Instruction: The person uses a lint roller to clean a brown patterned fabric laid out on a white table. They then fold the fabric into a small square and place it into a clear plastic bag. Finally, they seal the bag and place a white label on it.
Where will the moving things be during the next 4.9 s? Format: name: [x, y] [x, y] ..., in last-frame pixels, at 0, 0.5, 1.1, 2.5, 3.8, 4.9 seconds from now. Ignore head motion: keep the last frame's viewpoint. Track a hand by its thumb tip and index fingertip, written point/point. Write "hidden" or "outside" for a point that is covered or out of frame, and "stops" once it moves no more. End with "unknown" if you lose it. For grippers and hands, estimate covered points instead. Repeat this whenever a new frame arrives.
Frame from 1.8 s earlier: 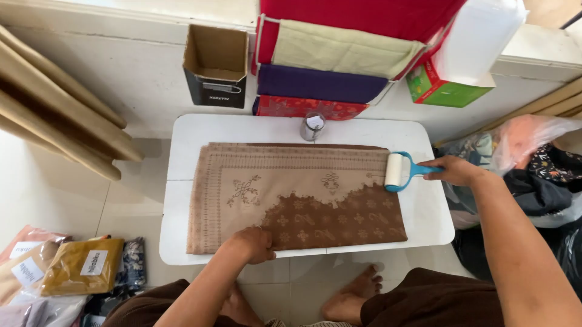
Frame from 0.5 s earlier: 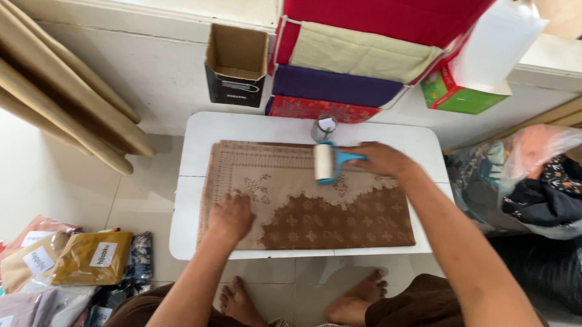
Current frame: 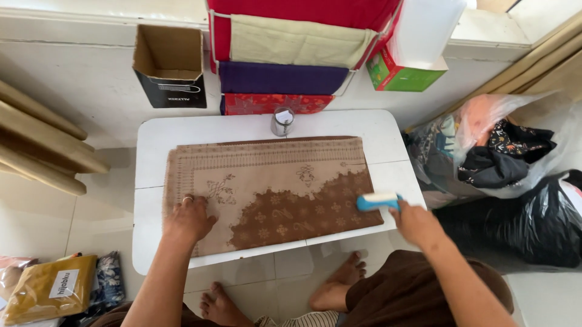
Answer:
blue lint roller: [381, 203] [366, 151] [388, 235] [386, 194] [362, 161] [295, 156]
left hand: [213, 219]/[202, 206] [211, 220]/[201, 207] [209, 220]/[197, 205] [202, 214]/[192, 198] [205, 213]/[192, 197] [227, 227]/[215, 214]
right hand: [390, 214]/[397, 207] [372, 159]/[383, 160] [406, 243]/[406, 233] [408, 201]/[399, 189] [379, 160]/[373, 151] [313, 157]/[302, 146]

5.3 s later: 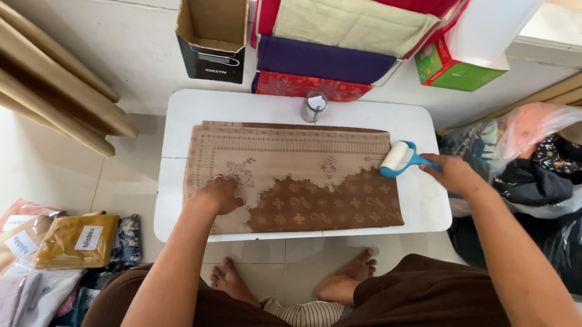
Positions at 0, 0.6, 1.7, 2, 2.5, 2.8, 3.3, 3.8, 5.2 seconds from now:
blue lint roller: [404, 159] [393, 136] [350, 209] [232, 218] [318, 187] [389, 182] [199, 206] [368, 153] [332, 155]
left hand: [244, 200]/[233, 187] [241, 197]/[233, 184] [219, 174]/[212, 157] [216, 173]/[211, 157] [209, 175]/[204, 158] [219, 171]/[208, 157] [209, 167]/[203, 153] [204, 161]/[201, 149] [231, 197]/[227, 180]
right hand: [421, 167]/[422, 156] [400, 142]/[405, 138] [370, 213]/[364, 202] [250, 220]/[241, 208] [335, 190]/[332, 176] [403, 187]/[406, 178] [201, 192]/[216, 183] [388, 156]/[388, 147] [346, 158]/[344, 150]

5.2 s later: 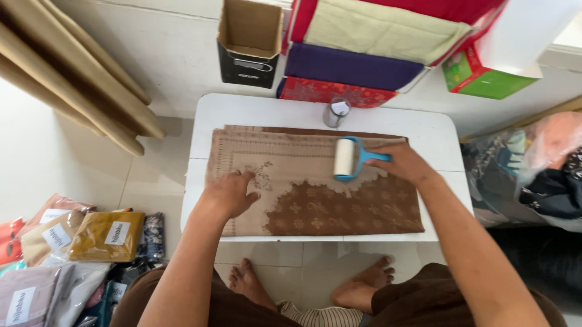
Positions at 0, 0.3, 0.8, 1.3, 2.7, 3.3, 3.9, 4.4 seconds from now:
blue lint roller: [354, 157] [424, 189] [405, 166] [409, 191] [214, 219] [422, 190] [240, 166] [301, 155]
left hand: [255, 195]/[251, 178] [261, 200]/[257, 182] [262, 199]/[258, 181] [262, 197]/[257, 179] [234, 170]/[232, 154] [248, 171]/[241, 158] [222, 164]/[221, 148] [223, 162]/[219, 147]
right hand: [368, 161]/[365, 153] [441, 198]/[444, 192] [412, 179]/[416, 171] [419, 207]/[422, 197] [230, 213]/[220, 204] [449, 195]/[431, 183] [257, 170]/[250, 163] [323, 156]/[309, 149]

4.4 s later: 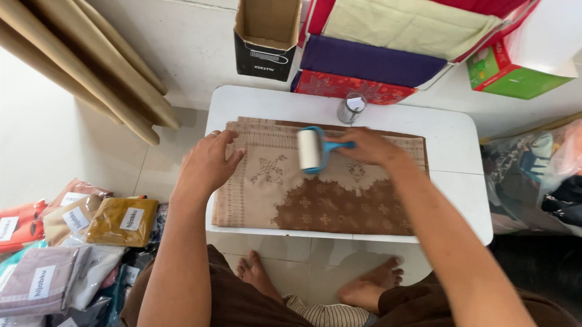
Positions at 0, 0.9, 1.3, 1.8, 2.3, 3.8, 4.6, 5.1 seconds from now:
blue lint roller: [316, 149] [385, 152] [260, 131] [338, 148] [432, 223] [307, 204] [413, 200] [272, 227]
left hand: [239, 152]/[235, 137] [245, 150]/[241, 137] [242, 154]/[241, 137] [246, 158]/[246, 141] [266, 167]/[266, 151] [257, 170]/[258, 152] [264, 162]/[260, 145] [253, 167]/[253, 148]
right hand: [339, 151]/[325, 143] [409, 155]/[392, 143] [280, 137]/[267, 124] [357, 152]/[352, 143] [442, 241]/[443, 229] [333, 210]/[318, 197] [439, 207]/[423, 191] [291, 227]/[279, 222]

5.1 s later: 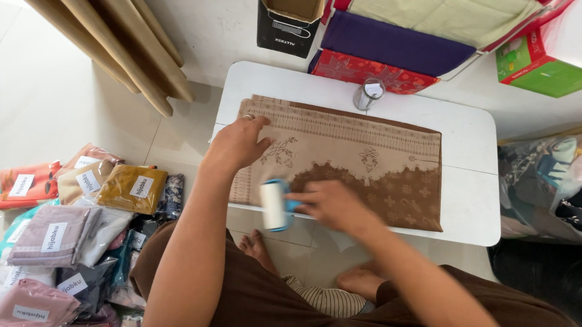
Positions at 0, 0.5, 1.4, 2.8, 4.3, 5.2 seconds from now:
blue lint roller: [278, 204] [307, 198] [280, 161] [369, 144] [410, 139] [271, 66]
left hand: [265, 143]/[265, 124] [261, 144]/[264, 126] [262, 142]/[263, 123] [262, 141]/[263, 122] [264, 142]/[263, 125] [282, 171]/[280, 175]
right hand: [297, 206]/[286, 200] [328, 201]/[314, 190] [298, 162]/[287, 153] [385, 145]/[377, 139] [428, 140]/[420, 131] [307, 88]/[290, 58]

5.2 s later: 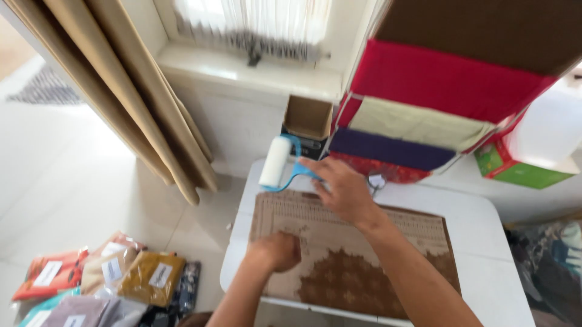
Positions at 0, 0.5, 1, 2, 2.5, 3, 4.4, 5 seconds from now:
blue lint roller: [286, 164] [308, 117] [319, 119] stops
brown patterned fabric: [350, 257] [350, 257] [353, 250] [365, 253] [363, 246] [357, 246] [385, 266] [354, 258]
left hand: [294, 253]/[292, 256] [286, 265]/[287, 259] [273, 309]/[286, 269] [269, 233]/[274, 225] [270, 209]/[271, 207] [286, 217]/[292, 208] [362, 221]/[382, 237] [311, 236]/[303, 232]
right hand: [315, 181]/[301, 158] [340, 119]/[317, 102] [426, 313]/[421, 282] [463, 261]/[454, 252] [448, 246]/[456, 231] [439, 249]/[457, 247] [401, 240]/[408, 223] [361, 280]/[359, 251]

